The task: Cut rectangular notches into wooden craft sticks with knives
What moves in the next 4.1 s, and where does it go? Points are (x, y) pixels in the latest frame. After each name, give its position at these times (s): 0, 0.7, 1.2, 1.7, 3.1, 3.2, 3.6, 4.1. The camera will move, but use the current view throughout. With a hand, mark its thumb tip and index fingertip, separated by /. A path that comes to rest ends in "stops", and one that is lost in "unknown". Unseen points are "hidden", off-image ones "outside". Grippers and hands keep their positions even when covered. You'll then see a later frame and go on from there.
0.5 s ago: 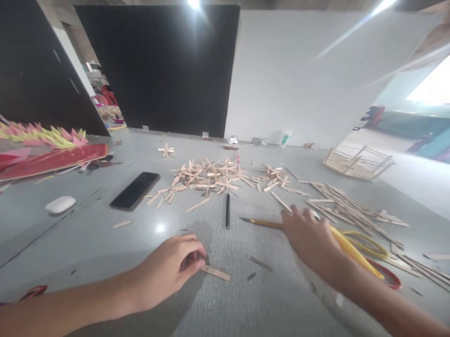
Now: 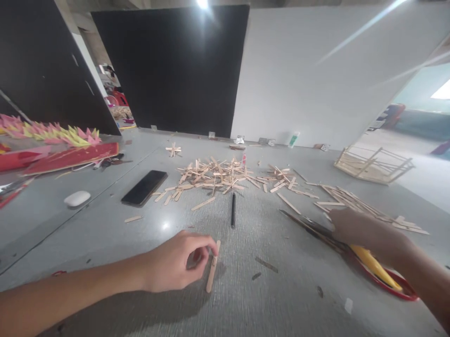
wooden craft stick with pen markings: (213, 266) (229, 261) (230, 258) (230, 257) (234, 266) (234, 267) stops
yellow and black utility knife: (368, 261) (290, 231) (286, 211) (283, 206) (298, 278) (301, 266) (300, 267) (297, 267)
left hand: (204, 265)/(215, 263) (217, 292)/(235, 272) (219, 311)/(238, 270) (218, 305)/(239, 269) (222, 328)/(243, 278) (222, 332)/(244, 278) (223, 334)/(244, 278) outside/(246, 281)
right hand: (320, 196)/(321, 186) (287, 225)/(283, 221) (282, 211)/(283, 207) (271, 199)/(270, 207) (240, 255)/(247, 267) (242, 253)/(251, 269) (239, 253)/(250, 272) (243, 252)/(248, 271)

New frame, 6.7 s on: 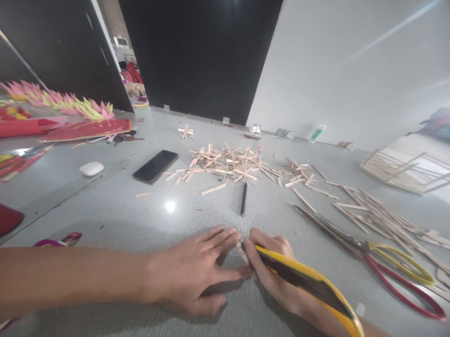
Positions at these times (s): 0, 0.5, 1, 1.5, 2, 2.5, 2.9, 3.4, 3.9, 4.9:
wooden craft stick with pen markings: (243, 255) (242, 254) (244, 256) (244, 256) (243, 255) (243, 255) (242, 255) (228, 241) (238, 268) (233, 262)
yellow and black utility knife: (304, 279) (310, 288) (306, 263) (305, 261) (305, 276) (308, 285) (321, 279) (304, 271) (298, 267) (285, 260)
left hand: (225, 306)/(255, 272) (224, 304)/(252, 274) (225, 309)/(255, 273) (225, 309)/(256, 272) (226, 308)/(255, 272) (224, 308)/(254, 272) (225, 308)/(253, 270) (211, 241)/(211, 251) (214, 245)/(213, 269) (210, 242)/(210, 264)
right hand: (246, 241)/(257, 262) (246, 248)/(259, 267) (247, 239)/(258, 259) (248, 241)/(260, 261) (247, 241)/(257, 261) (246, 248)/(259, 266) (252, 242)/(264, 266) (256, 240)/(256, 253) (254, 238)/(254, 251) (253, 241)/(249, 232)

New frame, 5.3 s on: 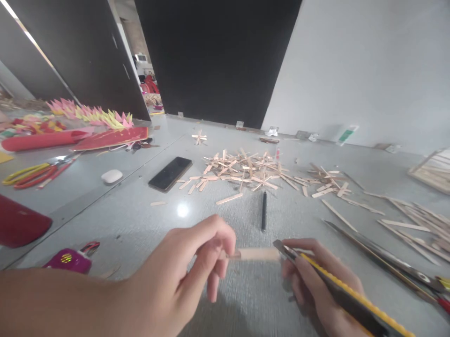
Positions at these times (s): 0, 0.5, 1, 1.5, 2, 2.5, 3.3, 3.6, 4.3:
wooden craft stick with pen markings: (252, 255) (254, 297) (266, 289) (265, 276) (260, 288) (256, 282) (265, 281) stops
yellow and black utility knife: (336, 290) (377, 283) (372, 274) (356, 285) (359, 291) (367, 284) (353, 299) (350, 300) (350, 302)
left hand: (222, 248)/(226, 269) (246, 295)/(257, 284) outside/(273, 304) outside/(275, 290) (242, 269)/(258, 269) (236, 259)/(236, 275) outside/(274, 291) outside/(274, 291) outside/(273, 289)
right hand: (290, 253)/(283, 251) (317, 245)/(298, 264) (307, 242)/(294, 262) (282, 254)/(292, 282) (279, 254)/(291, 280) (291, 244)/(296, 271) (274, 270)/(283, 289) (274, 265)/(283, 286) (274, 266)/(284, 289)

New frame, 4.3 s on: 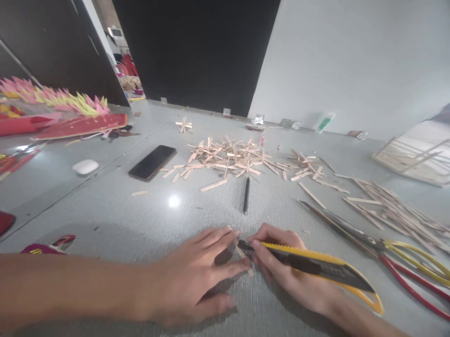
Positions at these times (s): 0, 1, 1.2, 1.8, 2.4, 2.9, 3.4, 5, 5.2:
yellow and black utility knife: (312, 265) (304, 290) (302, 295) (289, 311) (311, 282) (308, 285) (299, 299) (311, 297) (307, 308)
left hand: (233, 313)/(251, 262) (227, 289)/(259, 274) (226, 289)/(255, 275) (225, 289)/(246, 277) (227, 294)/(255, 275) (229, 294)/(251, 278) (229, 292)/(244, 277) stops

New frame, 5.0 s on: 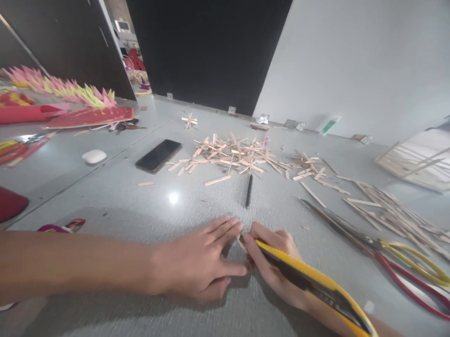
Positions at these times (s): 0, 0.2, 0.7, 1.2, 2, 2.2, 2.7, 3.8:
wooden craft stick with pen markings: (243, 248) (243, 248) (244, 249) (244, 248) (242, 247) (244, 247) hidden (222, 226)
yellow and black utility knife: (309, 280) (305, 290) (320, 281) (315, 267) (313, 289) (319, 283) (330, 284) (299, 228)
left hand: (228, 280)/(244, 270) (227, 279)/(243, 269) (228, 280)/(251, 268) (229, 281)/(254, 267) (228, 279)/(242, 268) (227, 280)/(243, 269) (220, 250)/(233, 253) (238, 227)/(235, 218)
right hand: (245, 238)/(256, 257) (245, 242)/(257, 258) (248, 237)/(263, 259) (244, 232)/(258, 254) (244, 243)/(258, 260) (245, 244)/(260, 262) (257, 232)/(267, 254) (310, 223)/(315, 216)

